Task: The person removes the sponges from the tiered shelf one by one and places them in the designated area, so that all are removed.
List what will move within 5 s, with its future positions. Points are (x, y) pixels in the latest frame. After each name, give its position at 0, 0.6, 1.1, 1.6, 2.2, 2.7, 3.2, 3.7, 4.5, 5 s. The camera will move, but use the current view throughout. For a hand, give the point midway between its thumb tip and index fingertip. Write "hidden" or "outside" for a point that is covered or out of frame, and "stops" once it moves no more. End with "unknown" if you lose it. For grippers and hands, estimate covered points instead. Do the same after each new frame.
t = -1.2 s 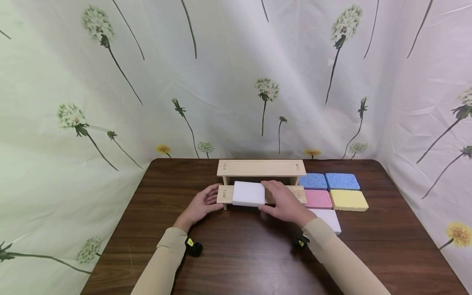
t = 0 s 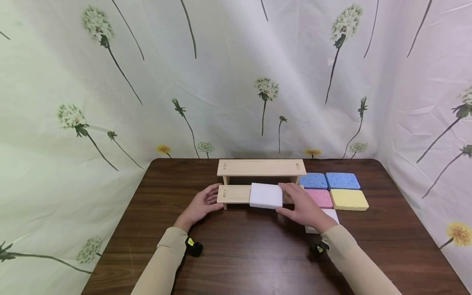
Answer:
white sponge: (266, 196) (273, 197) (281, 198) (289, 200) (298, 201) (309, 201) (316, 203) (324, 207) (338, 210) (345, 213)
right hand: (268, 196) (275, 198) (283, 199) (291, 200) (300, 202) (310, 202) (318, 204) (325, 207) (339, 210) (346, 212)

